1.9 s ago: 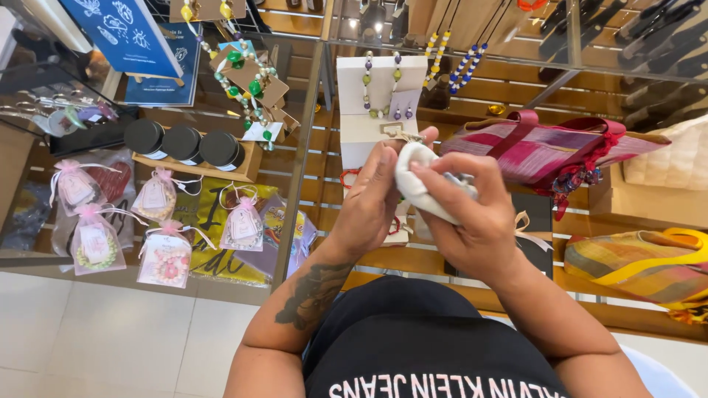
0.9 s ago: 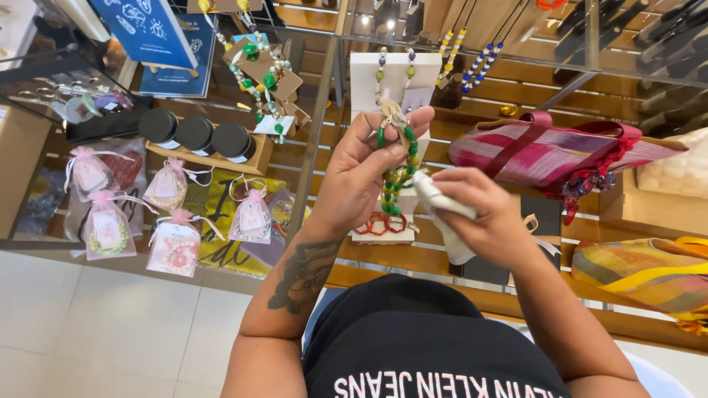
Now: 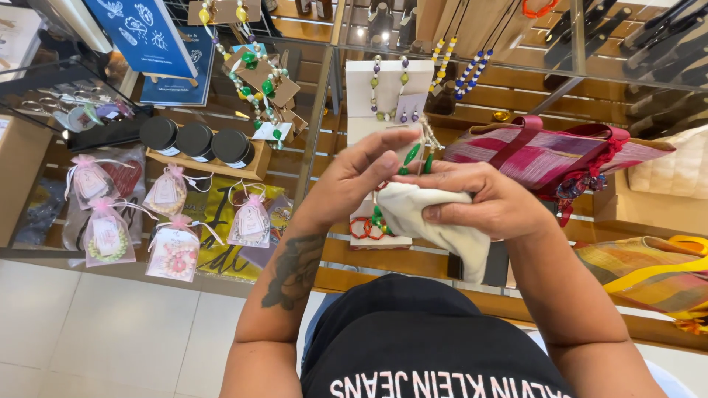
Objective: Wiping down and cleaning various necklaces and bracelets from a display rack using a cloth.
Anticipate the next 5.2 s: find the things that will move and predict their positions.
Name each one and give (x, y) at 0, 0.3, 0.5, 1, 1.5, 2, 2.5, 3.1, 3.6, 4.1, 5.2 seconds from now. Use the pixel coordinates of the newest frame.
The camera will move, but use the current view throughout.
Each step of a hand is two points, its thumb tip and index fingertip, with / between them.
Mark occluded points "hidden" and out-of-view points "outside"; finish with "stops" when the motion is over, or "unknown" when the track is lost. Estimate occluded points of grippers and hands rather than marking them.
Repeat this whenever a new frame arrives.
white cleaning cloth: (434, 221) (459, 211) (464, 209) (509, 166) (424, 206) (423, 196) (419, 206) (435, 236) (443, 209) (418, 180) (423, 204)
green beaded necklace with tag: (405, 171) (410, 164) (406, 172) (394, 173) (378, 158) (375, 147) (372, 137) (409, 164) (403, 176) (380, 148) (366, 158)
left hand: (391, 155)/(410, 131) (401, 191)/(417, 193) (409, 196)/(431, 184) (410, 167)/(433, 156) (381, 130)/(399, 121) (377, 121)/(399, 111) (394, 137)/(410, 125) (411, 171)/(433, 148) (398, 162)/(424, 192) (394, 143)/(417, 135) (373, 134)/(394, 115)
right hand: (423, 221)/(403, 189) (442, 202)/(409, 173) (446, 199)/(414, 177) (522, 127)/(494, 109) (430, 228)/(417, 209) (425, 217)/(406, 202) (405, 216)/(405, 184) (404, 216)/(400, 191) (416, 194)/(414, 179) (400, 184)/(403, 142) (415, 203)/(414, 179)

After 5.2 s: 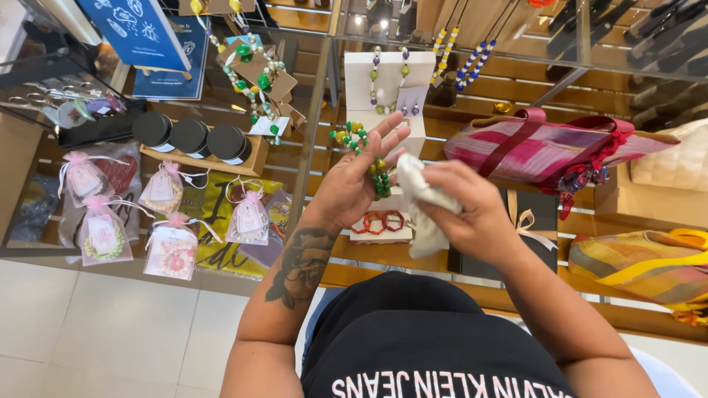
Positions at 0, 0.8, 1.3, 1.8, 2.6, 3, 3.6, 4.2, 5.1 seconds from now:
white cleaning cloth: (424, 205) (432, 234) (427, 240) (430, 230) (425, 176) (433, 238) (416, 225) (442, 226) (443, 246)
green beaded necklace with tag: (365, 157) (387, 159) (389, 160) (386, 176) (375, 183) (375, 177) (369, 164) (362, 156) (405, 184)
left hand: (373, 132)/(394, 113) (408, 154)/(427, 130) (419, 179)/(431, 148) (384, 172)/(414, 184) (376, 150)/(395, 155) (369, 136)/(406, 124) (361, 132)/(399, 109) (382, 143)/(420, 149) (390, 231)/(406, 202)
right hand: (416, 204)/(415, 179) (404, 222)/(396, 181) (392, 223)/(384, 199) (403, 189)/(392, 184) (411, 173)/(413, 133) (425, 241)/(413, 228) (411, 234)/(409, 218) (426, 206)/(419, 169) (406, 195)/(398, 199)

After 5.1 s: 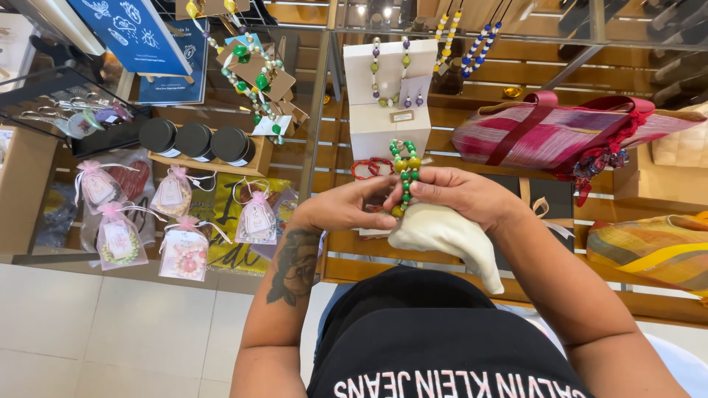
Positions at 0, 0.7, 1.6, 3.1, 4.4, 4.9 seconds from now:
white cleaning cloth: (446, 237) (438, 258) (434, 251) (470, 169) (447, 205) (430, 221)
green beaded necklace with tag: (404, 175) (386, 197) (390, 184) (378, 173) (398, 151) (390, 142)
left hand: (391, 223)/(407, 193) (392, 151)/(405, 132) (385, 143)/(403, 115) (376, 130)/(392, 108) (400, 115)/(419, 84) (390, 95)/(415, 62)
right hand: (406, 186)/(397, 191) (396, 217)/(398, 231) (402, 204)/(395, 214) (462, 162)/(476, 108) (444, 194)/(442, 167) (418, 205)/(412, 178)

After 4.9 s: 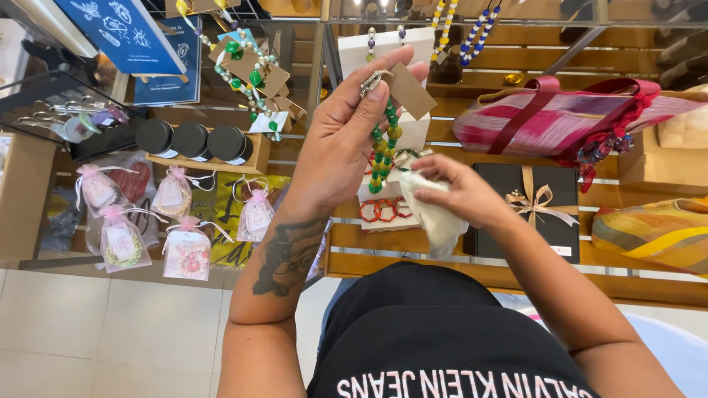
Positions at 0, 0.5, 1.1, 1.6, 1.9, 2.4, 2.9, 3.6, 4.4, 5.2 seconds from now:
white cleaning cloth: (431, 213) (446, 213) (437, 200) (487, 141) (536, 63) outside outside outside outside (499, 10)
green beaded necklace with tag: (385, 138) (406, 156) (436, 159) (455, 116) (476, 66) outside outside outside outside outside
yellow and white bead necklace on black cord: (442, 22) (442, 22) (442, 22) (442, 22) (442, 22) (442, 22) (442, 22) (442, 22) (442, 22) outside
left hand: (382, 89)/(407, 52) (425, 116)/(449, 80) (428, 125)/(449, 89) (485, 39)/(506, 8) outside outside outside outside outside outside
right hand: (419, 198)/(412, 169) (429, 183)/(427, 157) (436, 156)/(433, 142) (491, 91)/(489, 80) (551, 9)/outside outside outside outside outside outside

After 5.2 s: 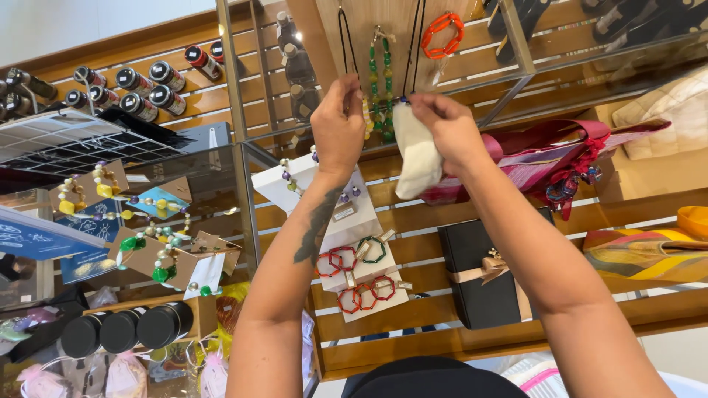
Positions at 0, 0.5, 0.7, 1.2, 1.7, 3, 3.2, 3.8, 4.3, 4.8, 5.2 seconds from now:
white cleaning cloth: (415, 153) (437, 250) (430, 261) (400, 243) (388, 134) (405, 202) (410, 253) (398, 337) (376, 364) (383, 307) (403, 328)
yellow and white bead necklace on black cord: (363, 111) (362, 131) (362, 131) (362, 131) (362, 131) (370, 178) (365, 225) (377, 300) (355, 224) (360, 280) (351, 283)
left hand: (358, 98)/(356, 80) (412, 217)/(412, 202) (421, 240)/(422, 226) (391, 213)/(394, 204) (350, 69)/(335, 43) (391, 88)/(390, 64) (376, 160)/(385, 128) (371, 316)/(378, 294) (363, 289)/(360, 260) (305, 286)/(338, 263) (289, 292)/(315, 257)
right hand: (417, 108)/(411, 101) (445, 214)/(437, 209) (438, 222)/(432, 213) (403, 226)/(408, 199) (391, 113)/(393, 88) (365, 149)/(355, 120) (365, 210)/(375, 203) (347, 305)/(351, 291) (333, 330)/(334, 319) (381, 301)/(386, 259) (400, 324)/(392, 300)

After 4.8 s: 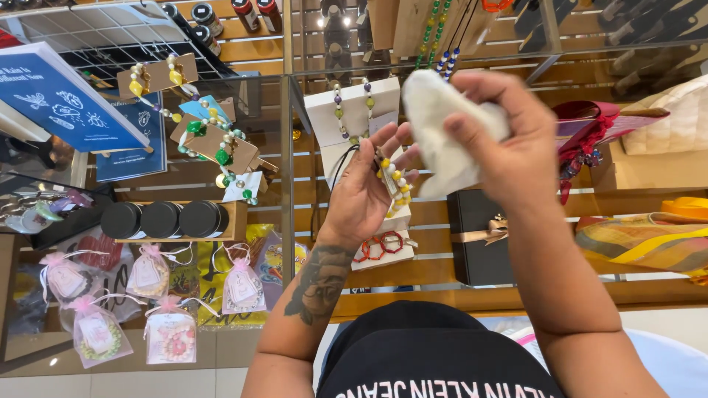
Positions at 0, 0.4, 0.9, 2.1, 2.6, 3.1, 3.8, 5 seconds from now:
white cleaning cloth: (448, 133) (438, 202) (422, 202) (424, 202) (417, 203) (416, 217) (422, 218) (406, 267)
yellow and white bead necklace on black cord: (392, 181) (386, 179) (382, 179) (385, 170) (391, 174) (389, 175) (384, 184) (373, 198)
left hand: (362, 143)/(393, 127) (351, 138)/(376, 114) (350, 143)/(367, 118) (354, 153)/(374, 131) (349, 150)/(369, 130) (345, 151)/(367, 131) (348, 145)/(373, 120) (327, 139)/(354, 119)
right hand: (448, 124)/(460, 83) (436, 199)/(432, 176) (419, 196)/(415, 176) (424, 214)/(413, 200) (420, 215)/(410, 203) (413, 214)/(409, 200) (418, 202)/(413, 190) (389, 269)/(371, 243)

